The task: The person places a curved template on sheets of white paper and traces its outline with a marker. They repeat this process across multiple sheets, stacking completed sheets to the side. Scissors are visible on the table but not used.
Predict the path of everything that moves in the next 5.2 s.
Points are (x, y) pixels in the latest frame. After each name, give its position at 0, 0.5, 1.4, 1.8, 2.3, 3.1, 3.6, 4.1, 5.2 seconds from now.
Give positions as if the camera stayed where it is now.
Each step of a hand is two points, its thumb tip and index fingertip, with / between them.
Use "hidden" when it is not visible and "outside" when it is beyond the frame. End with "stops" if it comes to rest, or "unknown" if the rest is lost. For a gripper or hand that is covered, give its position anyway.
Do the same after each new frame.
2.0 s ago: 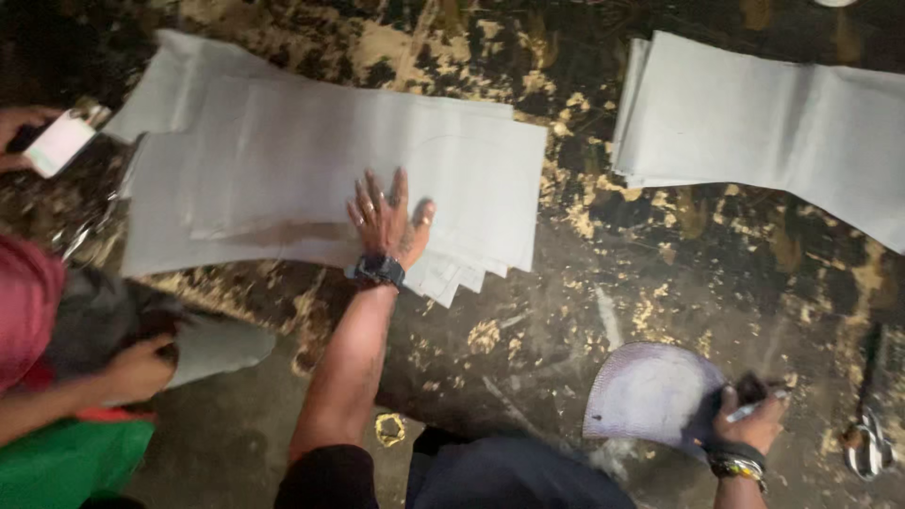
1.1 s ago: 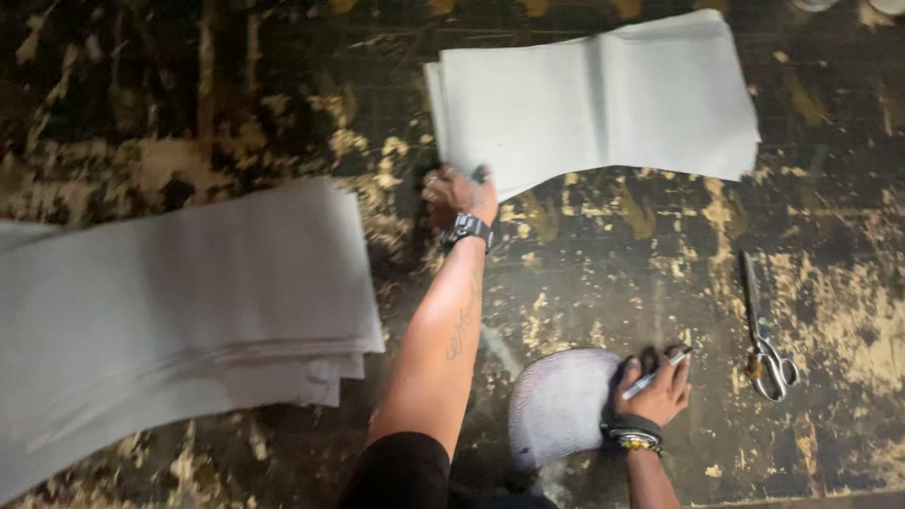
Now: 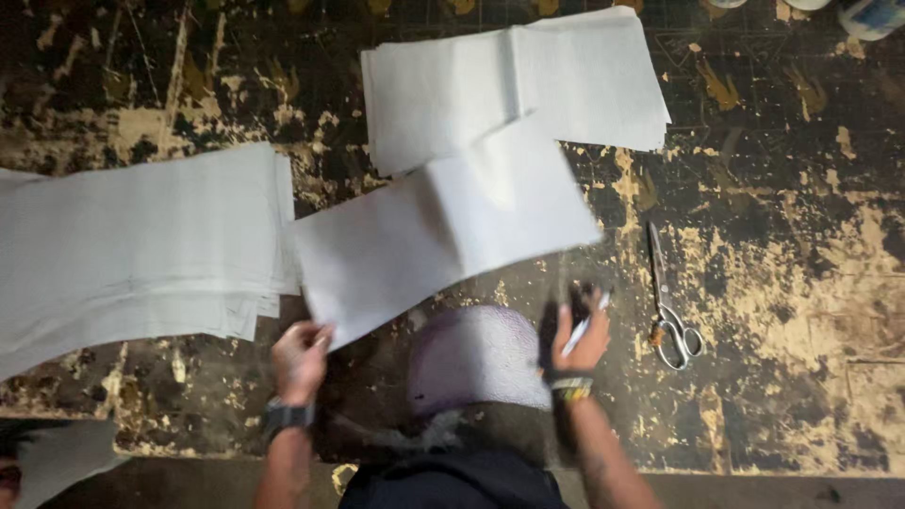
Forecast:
curved purple template: (477, 356) (477, 356) (477, 356) (445, 367) (350, 346) (340, 306) (342, 301) stops
white marker pen: (585, 324) (564, 269) (615, 306) (502, 375) (512, 356) (485, 350) (485, 345) (486, 344) (462, 346)
white creased paper sheet: (445, 223) (427, 265) (430, 285) (416, 271) stops
left hand: (329, 328)/(321, 330) (303, 354)/(291, 354) (299, 361)/(270, 365) (425, 389)/(379, 362) (320, 332)/(273, 310) (394, 322)/(342, 289) stops
right hand: (565, 311)/(594, 295) (540, 268)/(568, 251) (573, 306)/(615, 288) (473, 384)/(495, 358) (483, 357)/(498, 337) (466, 357)/(471, 334) (466, 352)/(471, 328) (466, 351)/(471, 326) (446, 361)/(449, 328)

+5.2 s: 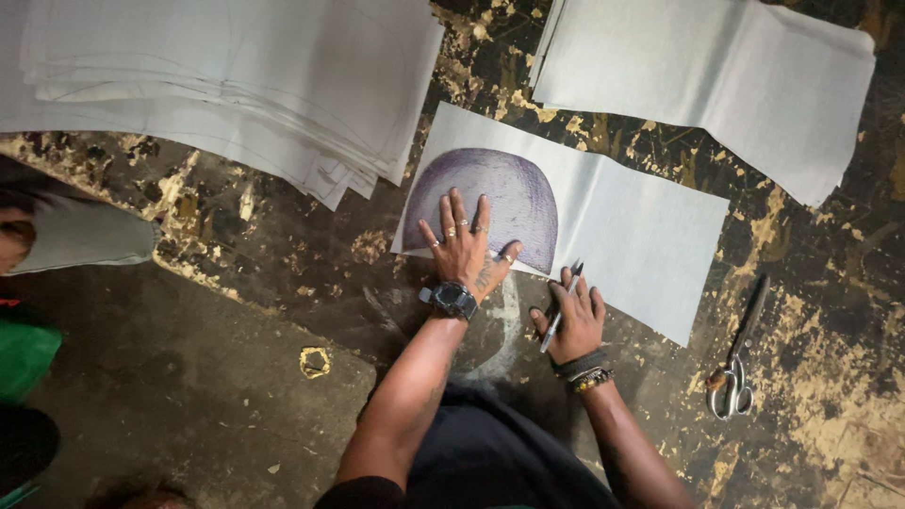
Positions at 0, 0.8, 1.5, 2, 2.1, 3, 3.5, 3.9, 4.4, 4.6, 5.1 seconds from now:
curved purple template: (482, 205) (493, 208) (483, 216) (489, 214) (489, 217) (493, 217) (493, 217) (501, 220) (486, 211) (485, 207) (486, 199)
white marker pen: (561, 307) (425, 209) (487, 150) (582, 225) (585, 248) (593, 241) (526, 145) (443, 194) (540, 196) (553, 239) (465, 237)
left hand: (519, 246)/(481, 194) (516, 257)/(486, 212) (524, 255)/(490, 209) (525, 252)/(487, 204) (526, 252)/(488, 204) (530, 255)/(493, 205) (533, 251)/(494, 206) (522, 268)/(487, 225) (503, 244)/(488, 202) (472, 226)/(487, 193) (446, 209)/(481, 188)
right hand: (538, 311)/(556, 284) (414, 223)/(419, 224) (470, 153)/(471, 155) (560, 218)/(564, 223) (567, 235)/(568, 243) (576, 240)/(582, 251) (521, 149)/(530, 147) (432, 192)/(437, 183) (512, 203)/(510, 202) (532, 239)/(534, 243) (429, 237)/(442, 243)

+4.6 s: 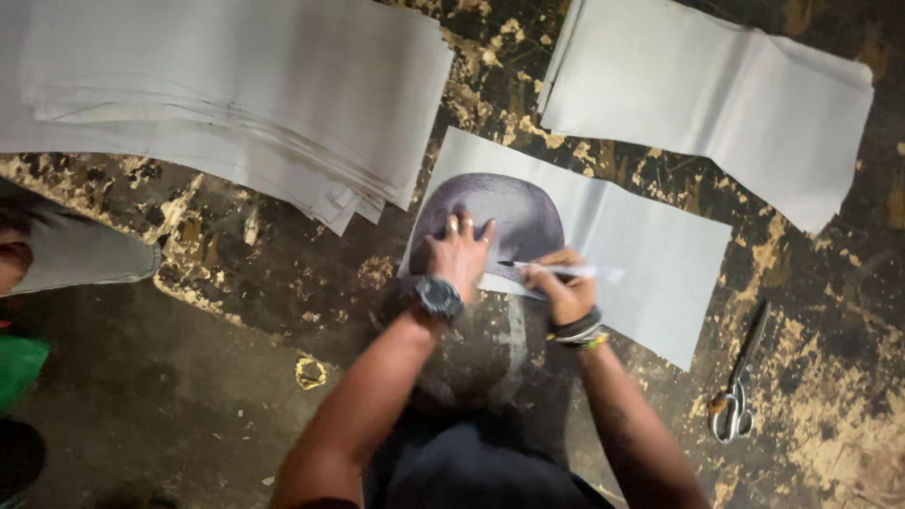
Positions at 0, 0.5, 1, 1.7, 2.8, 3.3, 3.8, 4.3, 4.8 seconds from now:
curved purple template: (489, 229) (491, 222) (492, 222) (494, 219) (492, 219) (546, 300) (586, 278) (572, 259) (569, 263)
white marker pen: (560, 269) (470, 262) (459, 264) (588, 281) (602, 275) (591, 332) (631, 335) (627, 309) (639, 308)
white creased paper sheet: (578, 239) (578, 239) (578, 239) (578, 239) (578, 239) (578, 239) (552, 227) (520, 202) (520, 202)
left hand: (477, 249)/(493, 217) (451, 232)/(487, 212) (449, 234)/(489, 208) (443, 238)/(491, 208) (445, 224)/(493, 207) (455, 252)/(395, 220) (408, 217)/(393, 214) (559, 315)/(569, 265) (585, 326)/(576, 270)
right hand: (538, 268)/(540, 271) (435, 261)/(447, 267) (429, 265)/(441, 264) (562, 273)/(568, 284) (582, 263)/(578, 274) (569, 327)/(590, 308) (600, 327)/(630, 298) (592, 315)/(616, 276) (599, 318)/(628, 284)

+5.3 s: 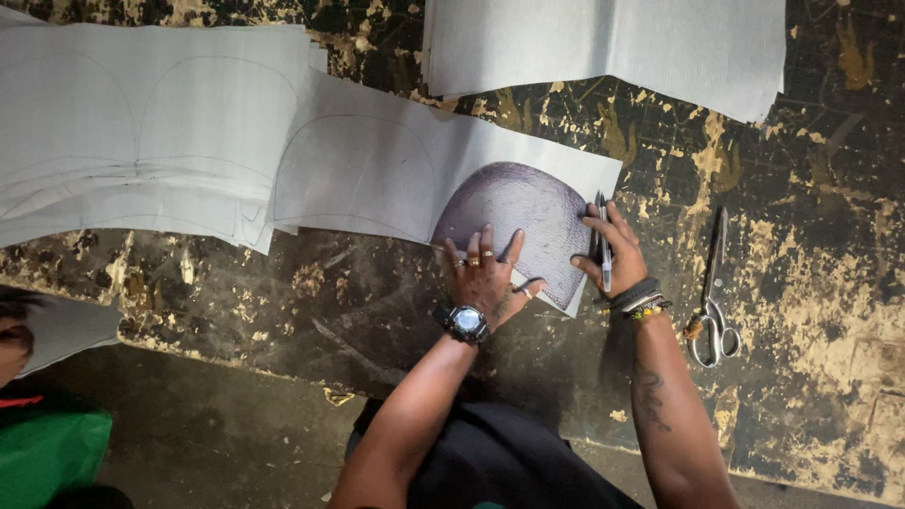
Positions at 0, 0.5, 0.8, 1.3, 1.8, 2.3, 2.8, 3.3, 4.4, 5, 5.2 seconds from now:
white marker pen: (604, 243) (603, 246) (602, 245) (663, 262) (497, 216) (456, 206) (557, 167) (608, 290) (485, 270) (611, 323) (678, 351)
left hand: (543, 286)/(521, 231) (544, 285)/(522, 232) (545, 287)/(522, 235) (543, 285)/(521, 234) (539, 288)/(511, 237) (531, 292)/(508, 250) (534, 288)/(513, 237) (535, 286)/(512, 238) (531, 229)/(510, 230) (528, 229)/(518, 227) (532, 254)/(526, 236)
right hand: (571, 263)/(584, 222) (573, 261)/(587, 222) (571, 263)/(584, 224) (647, 246)/(651, 221) (478, 226)/(479, 223) (440, 221)/(440, 219) (532, 165)/(535, 169) (589, 271)/(595, 277) (465, 269)/(462, 256) (590, 318)/(592, 309) (655, 333)/(648, 322)

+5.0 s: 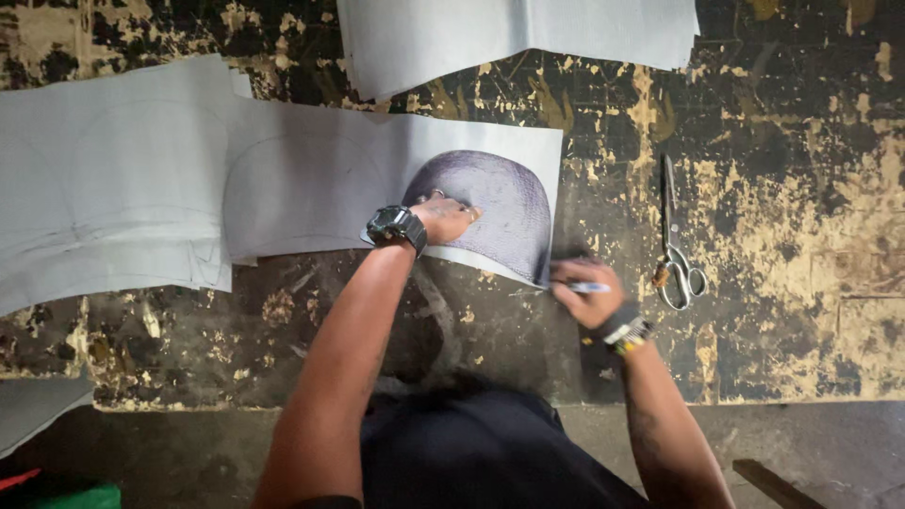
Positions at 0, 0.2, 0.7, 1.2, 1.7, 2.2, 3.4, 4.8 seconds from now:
curved purple template: (479, 209) (480, 208) (494, 325) stops
white marker pen: (577, 287) (646, 299) (619, 314) (619, 306) (622, 305) (622, 312) (620, 312) (521, 349)
white creased paper sheet: (400, 182) (400, 182) (416, 185) (396, 186) (218, 185) (201, 185) (172, 182) (172, 182)
white creased paper sheet: (522, 17) (522, 17) (522, 17) (522, 17) (522, 17) (522, 17) outside (348, 278)
left hand: (477, 213)/(470, 213) (486, 236)/(479, 220) (317, 220)/(274, 207) (245, 195)/(217, 186) (266, 227)/(213, 195) (185, 193)/(129, 177) (419, 91)/(394, 89) (269, 346)/(242, 344)
right hand: (556, 286)/(556, 277) (621, 286)/(613, 277) (615, 296)/(626, 278) (607, 293)/(626, 281) (601, 293)/(627, 281) (600, 305)/(628, 290) (599, 302)/(631, 288) (497, 351)/(515, 323)

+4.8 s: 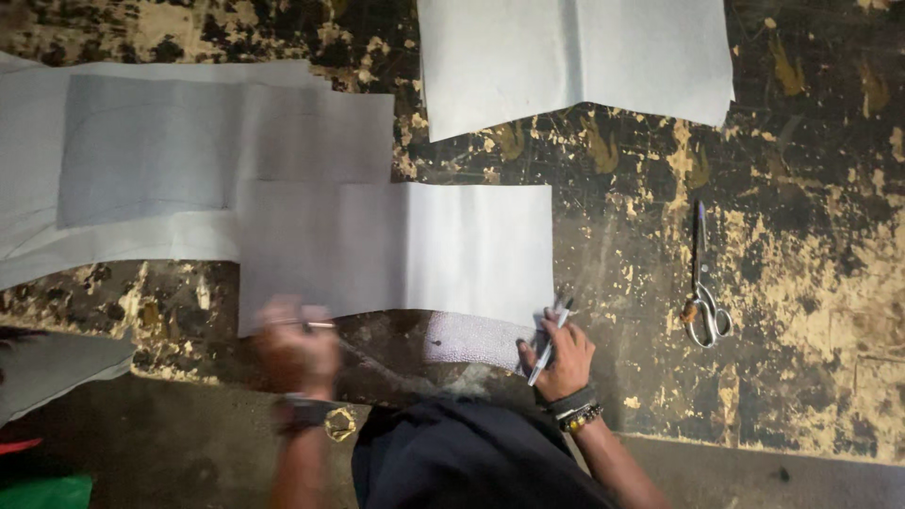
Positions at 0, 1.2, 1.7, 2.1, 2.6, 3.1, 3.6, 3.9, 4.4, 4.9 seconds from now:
curved purple template: (484, 332) (436, 249) (422, 239) (472, 242) (426, 257) (375, 266) (380, 267) (381, 270) (379, 271) (394, 266)
white marker pen: (549, 344) (595, 314) (522, 286) (643, 312) (606, 309) (553, 281) (511, 277) (447, 263) (404, 227) (323, 286)
white creased paper sheet: (400, 249) (382, 256) (374, 251) (454, 256) (457, 248) stops
left hand: (309, 310)/(284, 304) (394, 310)/(357, 275) (339, 306)/(292, 294) (476, 303)/(450, 265) (466, 283)/(440, 255) (414, 285)/(384, 259) (413, 288)/(385, 262) (410, 287)/(383, 262) (411, 289)/(382, 263) (423, 299)/(401, 275)
right hand: (524, 344)/(545, 318) (573, 298)/(590, 289) (516, 277)/(525, 270) (609, 303)/(646, 295) (577, 303)/(600, 287) (528, 284)/(541, 263) (492, 283)/(497, 260) (432, 254)/(429, 237) (379, 230)/(379, 227) (315, 304)/(326, 304)

